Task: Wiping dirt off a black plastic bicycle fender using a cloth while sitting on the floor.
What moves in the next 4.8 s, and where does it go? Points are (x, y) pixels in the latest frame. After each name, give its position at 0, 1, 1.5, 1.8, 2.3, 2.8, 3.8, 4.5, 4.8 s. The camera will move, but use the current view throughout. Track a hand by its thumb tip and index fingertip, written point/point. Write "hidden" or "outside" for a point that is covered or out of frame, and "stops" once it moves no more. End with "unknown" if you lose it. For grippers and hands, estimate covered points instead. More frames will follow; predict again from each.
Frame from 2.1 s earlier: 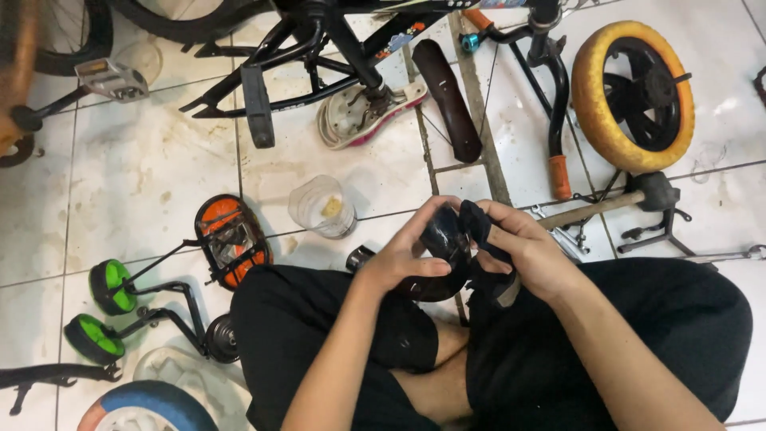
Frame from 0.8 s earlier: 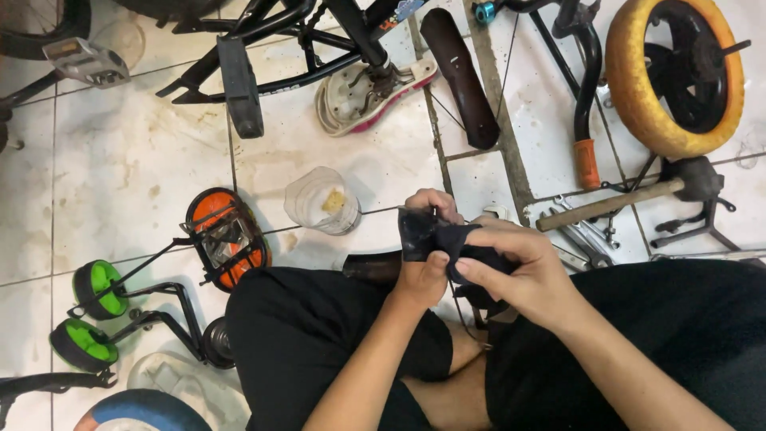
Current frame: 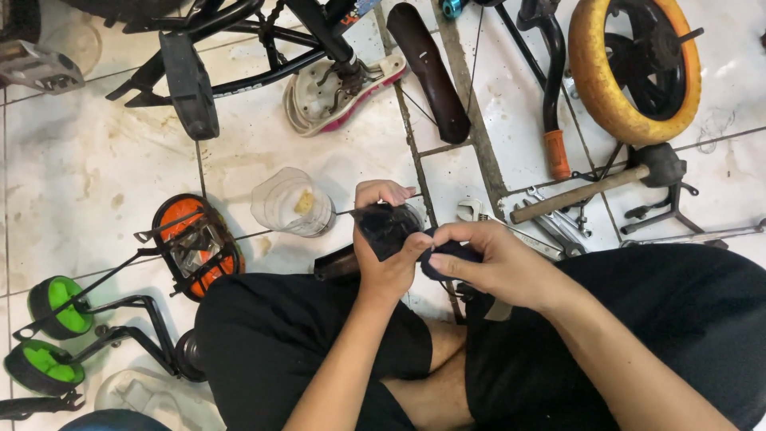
glossy black fender with wire stays: (383, 236) (364, 244) (374, 236) (400, 234) (423, 247) (436, 244) (427, 228) (407, 211) (394, 218)
dark cloth: (452, 257) (439, 239) (418, 236) (439, 225) (457, 224) (454, 220) (434, 229) (419, 248) (418, 267)
left hand: (440, 236)/(397, 207) (300, 260)/(370, 201) (324, 243)/(399, 199) (351, 226)/(434, 192) (395, 239)/(463, 209) (413, 246)/(449, 239) (401, 207)/(450, 202) (372, 187)/(434, 201) (350, 183)/(416, 194)
right hand: (439, 260)/(423, 252) (433, 259)/(427, 255) (430, 262)/(419, 256) (439, 248)/(430, 238) (465, 246)/(450, 230) (465, 250)/(453, 240) (448, 243)/(436, 236) (429, 261)/(422, 257) (424, 279)/(417, 271)

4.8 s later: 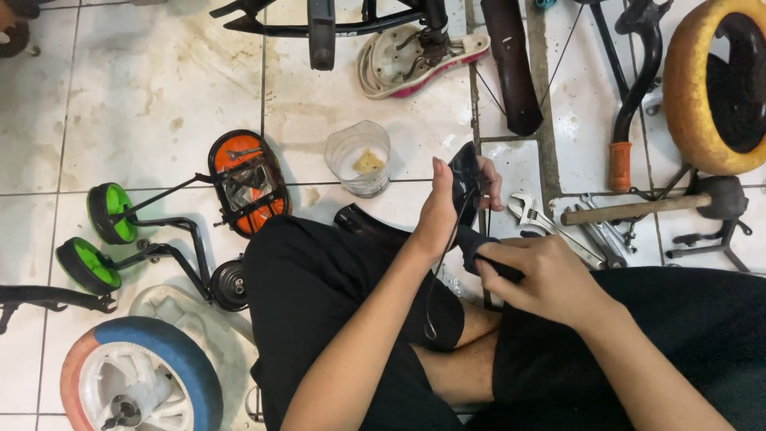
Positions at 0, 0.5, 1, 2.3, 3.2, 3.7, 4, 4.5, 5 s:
glossy black fender with wire stays: (464, 198) (446, 196) (396, 201) (412, 184) (425, 188) (416, 190) (413, 192) (424, 203) (428, 164)
dark cloth: (481, 250) (484, 240) (489, 231) (492, 206) (515, 193) (502, 197) (500, 197) (510, 195) (515, 221)
left hand: (429, 153)/(491, 177) (399, 148)/(470, 163) (311, 177)/(387, 162) (378, 177)/(387, 153) (495, 212)/(471, 164) (484, 199)/(462, 165) (470, 204)/(454, 164) (533, 240)/(507, 193) (445, 208)/(486, 166)
right hand: (486, 264)/(479, 255) (487, 252)/(481, 245) (485, 265)/(484, 262) (492, 235)/(485, 223) (521, 216)/(501, 199) (510, 218)/(492, 198) (515, 219)/(492, 196) (517, 209)/(501, 192) (538, 243)/(521, 245)

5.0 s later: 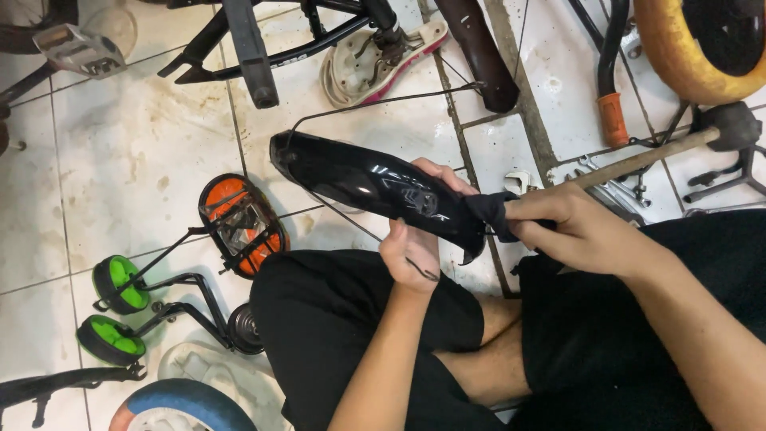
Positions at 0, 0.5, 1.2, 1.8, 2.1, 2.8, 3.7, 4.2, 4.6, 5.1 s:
glossy black fender with wire stays: (381, 183) (372, 163) (464, 154) (476, 188) (470, 193) (467, 179) (464, 181) (458, 175) (456, 173) (462, 162)
dark cloth: (493, 213) (486, 218) (514, 237) (514, 225) (511, 236) (504, 200) (501, 180) (498, 226) (493, 224) (489, 212)
left hand: (406, 225)/(442, 170) (364, 253)/(450, 168) (405, 189)/(511, 156) (417, 180)/(505, 166) (425, 178)/(499, 171) (448, 169)/(471, 184) (428, 164)/(479, 159) (419, 162)/(478, 154) (426, 177)/(486, 167) (436, 194)/(503, 181)
right hand: (521, 231)/(504, 236) (494, 244)/(484, 227) (504, 249)/(507, 255) (491, 236)/(502, 235) (501, 246)/(489, 232) (503, 212)/(490, 196) (505, 203)/(502, 190) (508, 261)/(514, 245) (498, 260)/(507, 245) (494, 253)/(498, 242)

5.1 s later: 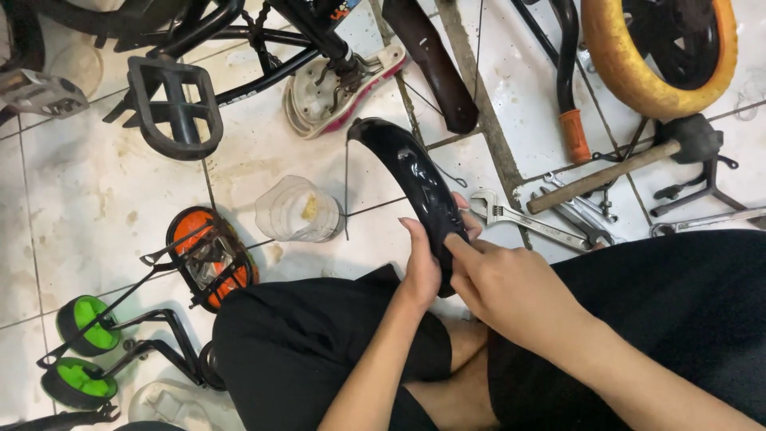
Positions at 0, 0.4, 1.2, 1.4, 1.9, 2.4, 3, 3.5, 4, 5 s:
glossy black fender with wire stays: (421, 186) (404, 164) (394, 157) (404, 149) (429, 144) (393, 189) (366, 209) (392, 210) (410, 214) (432, 207)
dark cloth: (450, 235) (446, 225) (461, 212) (464, 206) (487, 186) (455, 220) (453, 226) (453, 236) stops
left hand: (395, 219)/(464, 202) (408, 229)/(473, 209) (481, 256)/(486, 233) (485, 264)/(484, 232) (488, 277)/(477, 241) (383, 266)/(436, 179) (374, 287)/(431, 200) (407, 288)/(463, 223) (437, 303)/(473, 233) (487, 317)/(483, 226)
right hand: (456, 276)/(460, 265) (458, 257)/(455, 246) (465, 236)/(459, 221) (467, 233)/(464, 220) (477, 216)/(476, 199) (446, 243)/(448, 229) (468, 253)/(458, 242) (468, 268)/(472, 272) (472, 274)/(467, 265) (471, 259)/(469, 267)

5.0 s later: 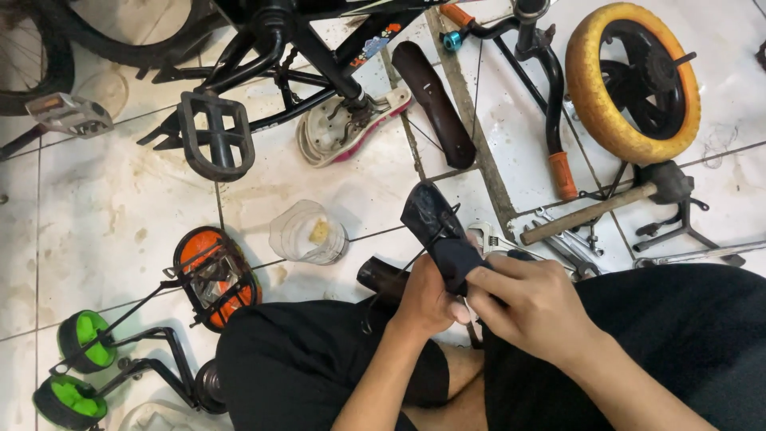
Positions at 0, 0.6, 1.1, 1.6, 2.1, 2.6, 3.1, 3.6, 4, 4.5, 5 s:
glossy black fender with wire stays: (436, 233) (454, 252) (460, 251) (448, 246) (427, 234) (429, 222) (442, 201) (453, 195) (450, 184) (444, 213) (435, 215)
dark cloth: (457, 261) (469, 236) (494, 231) (494, 220) (469, 252) (458, 248) (451, 257) (454, 255) (443, 265) (448, 265) (452, 253)
left hand: (486, 333)/(481, 252) (500, 339)/(474, 281) (438, 327)/(472, 299) (399, 312)/(460, 301) (400, 289)/(458, 277) (393, 253)/(446, 227) (390, 233)/(430, 227) (399, 230)/(434, 228) (410, 222)/(451, 228) (407, 220)/(446, 222) (391, 208)/(444, 199)
right hand: (473, 279)/(471, 286) (488, 254)/(481, 262) (515, 263)/(506, 255) (498, 248)/(491, 245) (472, 273)/(466, 270) (463, 270)/(462, 267) (461, 273)/(461, 278) (464, 271)/(462, 277) (456, 277)/(455, 280) (460, 278)/(457, 277) (460, 276)/(456, 270)

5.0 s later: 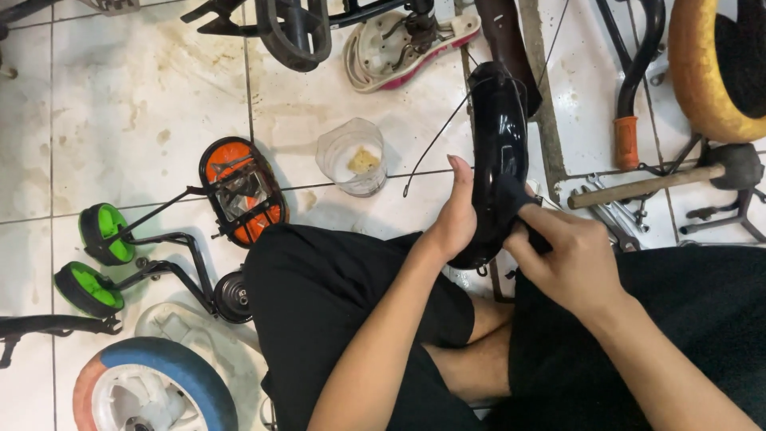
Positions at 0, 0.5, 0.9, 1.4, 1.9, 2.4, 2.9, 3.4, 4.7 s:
glossy black fender with wire stays: (498, 162) (498, 169) (490, 186) (483, 194) (481, 199) (487, 196) (485, 196) (502, 186) (494, 201)
dark cloth: (515, 204) (515, 202) (487, 228) (503, 217) (507, 211) (512, 198) (512, 205) (538, 194) (509, 211)
left hand: (456, 142)/(505, 148) (473, 151)/(523, 170) (458, 144)/(526, 180) (457, 163)/(515, 193) (456, 168)/(495, 191) (476, 163)/(480, 172) (466, 167)/(497, 190) (468, 170)/(510, 221) (459, 176)/(521, 218)
right hand: (519, 229)/(515, 222) (517, 224)/(513, 214) (504, 242)/(498, 231) (515, 250)/(507, 230) (522, 244)/(516, 223) (511, 233)/(512, 212) (516, 231)/(511, 210) (527, 218)/(524, 196) (527, 226)/(507, 208)

